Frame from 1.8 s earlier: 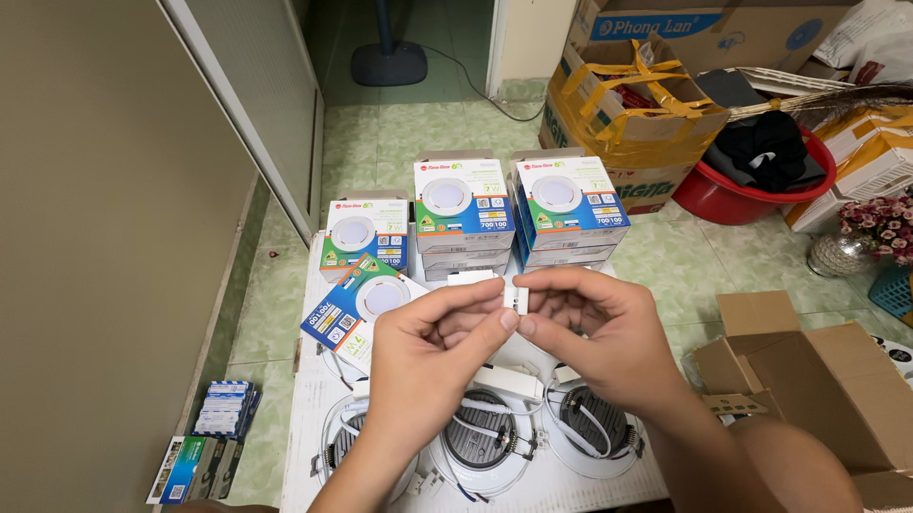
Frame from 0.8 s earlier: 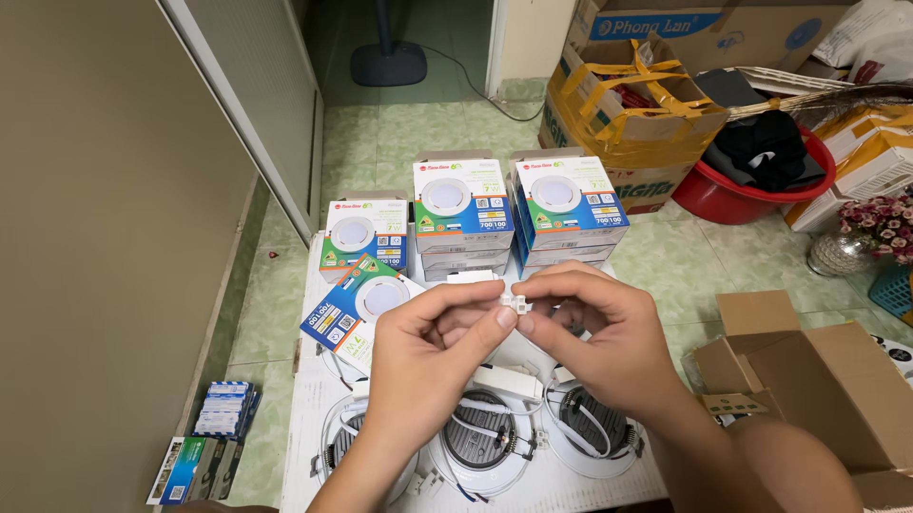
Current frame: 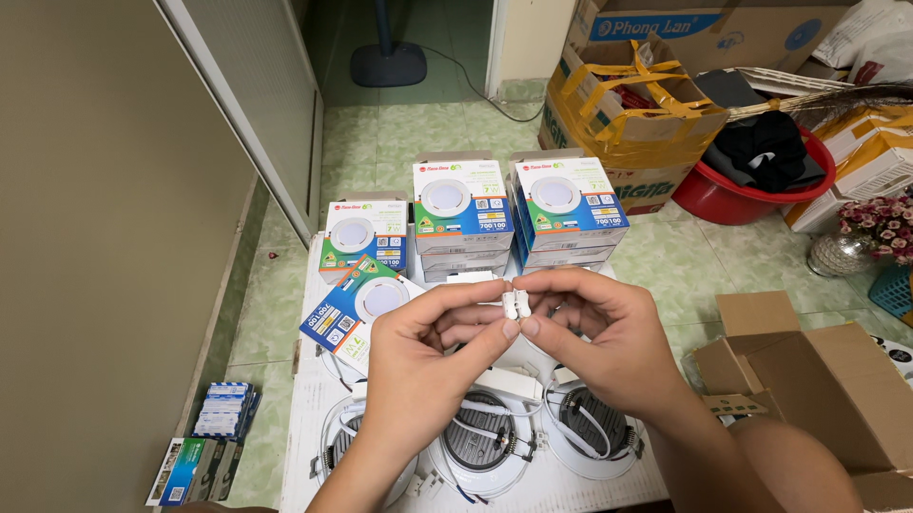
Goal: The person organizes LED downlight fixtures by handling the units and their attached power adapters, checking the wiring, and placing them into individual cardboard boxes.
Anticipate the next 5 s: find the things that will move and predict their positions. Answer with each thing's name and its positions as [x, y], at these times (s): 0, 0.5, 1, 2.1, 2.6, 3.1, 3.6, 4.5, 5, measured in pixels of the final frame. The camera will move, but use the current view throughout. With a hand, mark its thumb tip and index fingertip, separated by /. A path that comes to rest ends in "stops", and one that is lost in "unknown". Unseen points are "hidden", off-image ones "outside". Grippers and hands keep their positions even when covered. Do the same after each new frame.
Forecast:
small white wire connector: [516, 304] [521, 306] [517, 308] [516, 311] [518, 311] [518, 312] [519, 311] [503, 308] [461, 336]
LED downlight product box with light inside: [362, 311] [362, 311] [362, 311] [362, 311] [362, 311] [362, 311] [362, 311] [387, 317] [399, 318]
left hand: [512, 327]/[504, 288] [513, 329]/[509, 294] [510, 322]/[509, 294] [507, 320]/[506, 297] [507, 318]/[509, 294] [512, 327]/[511, 299] [500, 317]/[514, 299] [424, 366]/[365, 260] [400, 336]/[364, 255]
right hand: [523, 325]/[514, 287] [526, 328]/[531, 297] [518, 328]/[516, 291] [515, 332]/[514, 293] [518, 333]/[521, 296] [515, 341]/[524, 299] [518, 333]/[524, 293] [511, 325]/[501, 294] [468, 353]/[457, 324]

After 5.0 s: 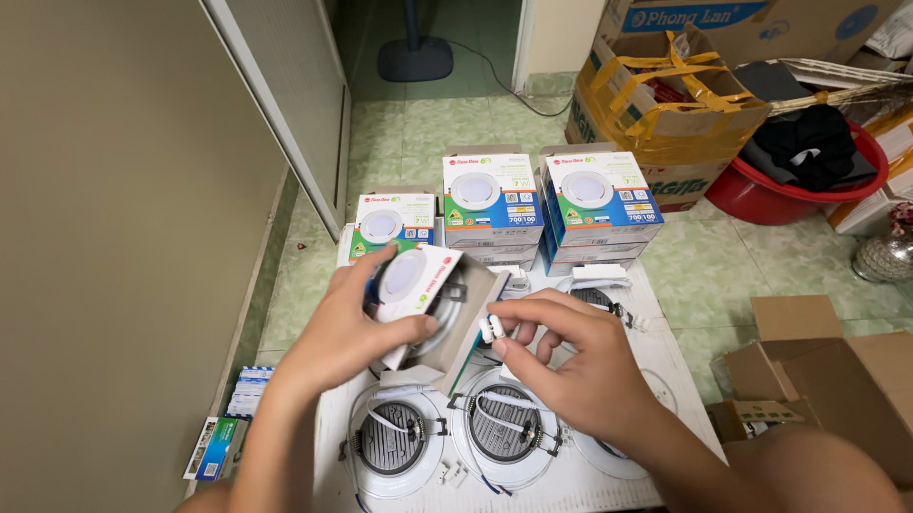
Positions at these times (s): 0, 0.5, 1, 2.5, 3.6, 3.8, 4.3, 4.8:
small white wire connector: [492, 328] [523, 312] hidden hidden hidden hidden hidden hidden
LED downlight product box with light inside: [431, 308] [484, 325] [498, 276] [548, 364] [545, 382] [542, 388] [543, 382] [466, 318]
left hand: [431, 326]/[396, 246] [489, 348]/[446, 264] [495, 295]/[445, 265] [484, 301]/[489, 258] [501, 307]/[507, 294] [505, 317]/[499, 303] [501, 302]/[494, 334] [444, 297]/[399, 239]
right hand: [499, 344]/[488, 316] [540, 296]/[546, 265] [489, 372]/[537, 255] [616, 295]/[595, 283] [587, 284]/[590, 302] [564, 308]/[574, 302] [585, 297]/[595, 329] [513, 289]/[516, 242]

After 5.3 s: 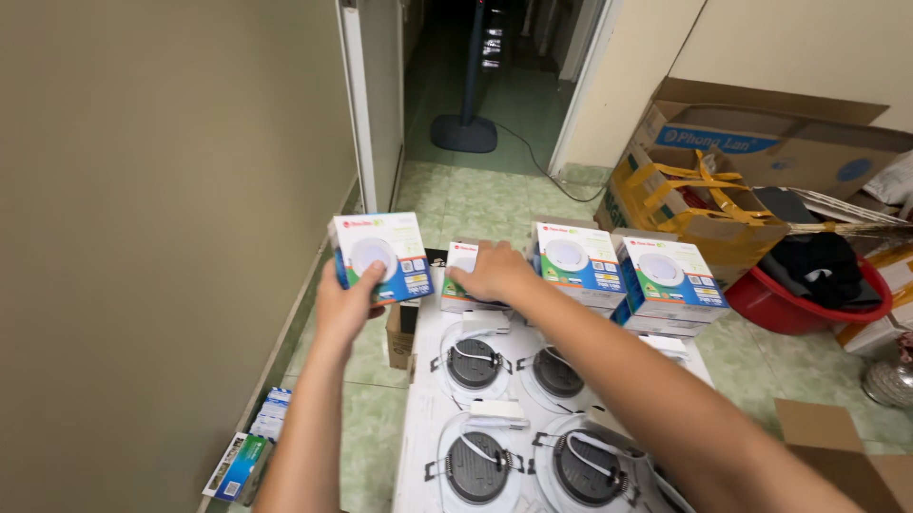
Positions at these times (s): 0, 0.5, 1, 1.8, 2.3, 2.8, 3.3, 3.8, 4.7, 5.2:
LED downlight product box with light inside: [382, 261] [386, 271] [438, 279] [451, 301] [462, 304] stops
LED downlight product box with open flap: [472, 275] [479, 273] [469, 237] [467, 265] stops
round white LED downlight: [589, 469] [589, 469] [589, 469] [589, 469] [589, 469] [589, 469] [583, 479] [590, 480] [643, 339] [651, 330]
white power adapter with cable: hidden hidden hidden hidden [616, 437] [616, 437] [608, 427] [666, 400] [671, 422] [637, 409]
left hand: [383, 264]/[352, 262] [386, 269]/[354, 271] [428, 269]/[405, 264] [417, 304]/[418, 266] [376, 295]/[347, 262] outside [554, 496]/outside [536, 463]/[539, 497] [587, 335]/[603, 325] [612, 336]/[636, 321]
right hand: [445, 268]/[482, 252] [440, 281]/[476, 251] [422, 225]/[476, 208] [425, 249]/[472, 236] [591, 383]/[585, 342] [620, 466]/[608, 416] [601, 439]/[591, 405] [661, 401]/[640, 379] [678, 416]/[677, 416] [692, 336]/[646, 304]

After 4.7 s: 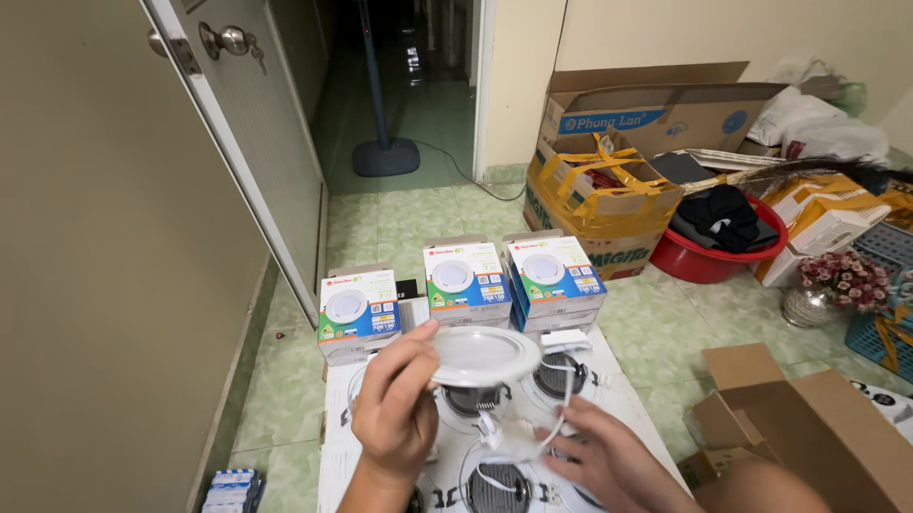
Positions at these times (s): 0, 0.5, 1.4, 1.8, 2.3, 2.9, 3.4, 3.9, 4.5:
round white LED downlight: [478, 359] [498, 343] [525, 327] [528, 328] [534, 334] [533, 325] [525, 321] [531, 332] [524, 331]
white power adapter with cable: [508, 437] [489, 428] hidden hidden hidden hidden hidden hidden hidden
left hand: [419, 372]/[434, 357] [443, 366]/[457, 348] [485, 343]/[490, 310] [487, 349]/[486, 311] [488, 351]/[490, 310] [491, 354]/[492, 313] [502, 368]/[494, 307] [512, 380]/[501, 314] [488, 360]/[487, 303]
right hand: [564, 409]/[566, 409] [532, 341]/[502, 314] [558, 348]/[548, 305] [562, 348]/[551, 308] [567, 360]/[566, 307] [571, 341]/[553, 316] [571, 336]/[543, 304] [557, 334]/[524, 307] [589, 332]/[545, 291]

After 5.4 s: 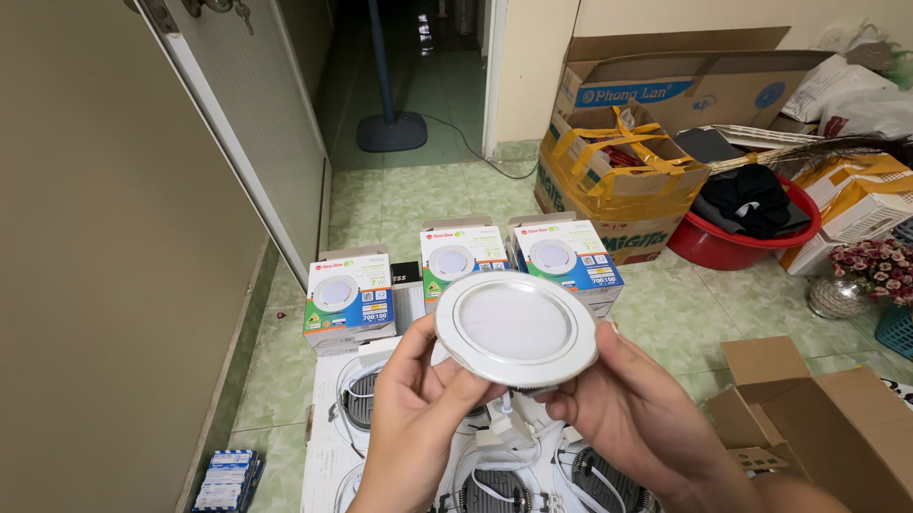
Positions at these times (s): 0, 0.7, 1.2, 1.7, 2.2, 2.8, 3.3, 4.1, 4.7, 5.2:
round white LED downlight: [515, 331] [513, 336] [511, 351] [509, 352] [516, 354] [516, 314] [517, 313] [521, 315] [528, 325] [521, 321]
white power adapter with cable: hidden hidden hidden hidden hidden [495, 448] [516, 464] [522, 448] [567, 424] [577, 429]
left hand: [486, 370]/[464, 314] [455, 363]/[462, 309] [474, 369]/[471, 303] [468, 371]/[457, 300] [466, 362]/[457, 294] [455, 331]/[466, 331] [464, 335]/[471, 325] [470, 339]/[479, 325] [507, 375]/[496, 332] [481, 356]/[479, 331]
right hand: [598, 324]/[540, 313] [595, 342]/[549, 285] [563, 399]/[559, 325] [566, 396]/[576, 295] [586, 351]/[564, 316] [573, 319]/[552, 324] [572, 311]/[548, 327] [576, 309]/[552, 331] [561, 316]/[553, 334] [575, 312]/[551, 330]

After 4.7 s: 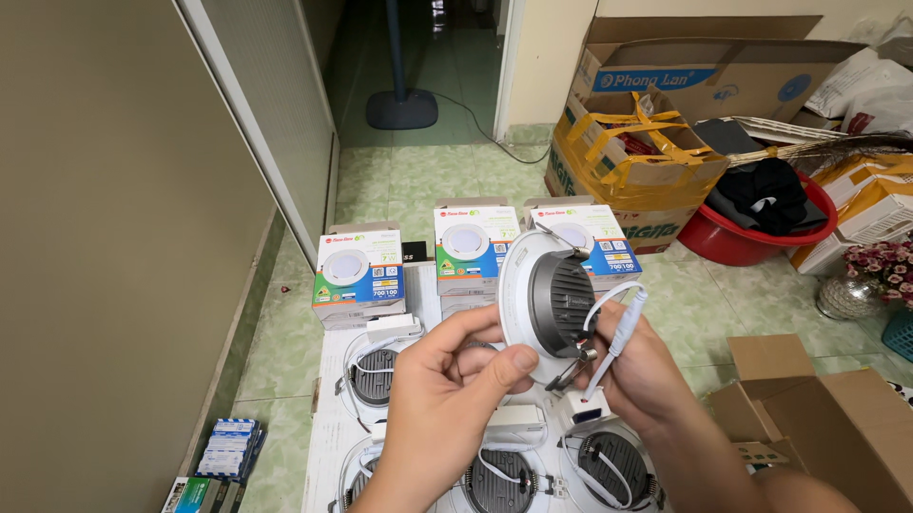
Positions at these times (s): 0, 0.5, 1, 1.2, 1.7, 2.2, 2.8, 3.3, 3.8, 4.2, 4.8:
round white LED downlight: [548, 308] [540, 303] [537, 300] [543, 300] [533, 316] [539, 313] [535, 346] [534, 351] [606, 333] [701, 261] [509, 341]
white power adapter with cable: [583, 409] [594, 415] [594, 411] [597, 401] [601, 416] [597, 416] [512, 462] [501, 446] [511, 415] [548, 419] [551, 447]
left hand: [528, 356]/[517, 312] [502, 336]/[499, 311] [489, 322]/[496, 306] [494, 327]/[499, 308] [485, 328]/[486, 305] [475, 324]/[478, 310] [462, 318]/[473, 313] [458, 319]/[472, 312] [488, 386]/[501, 301] [584, 457]/[571, 425] [601, 480]/[569, 400]
right hand: [580, 301]/[570, 319] [595, 297]/[568, 314] [602, 291]/[566, 305] [614, 295]/[581, 327] [592, 329]/[586, 371] [605, 314]/[591, 367] [624, 360]/[555, 324] [621, 315]/[536, 336] [621, 329]/[576, 285] [815, 296]/[657, 238] [550, 314]/[539, 371]

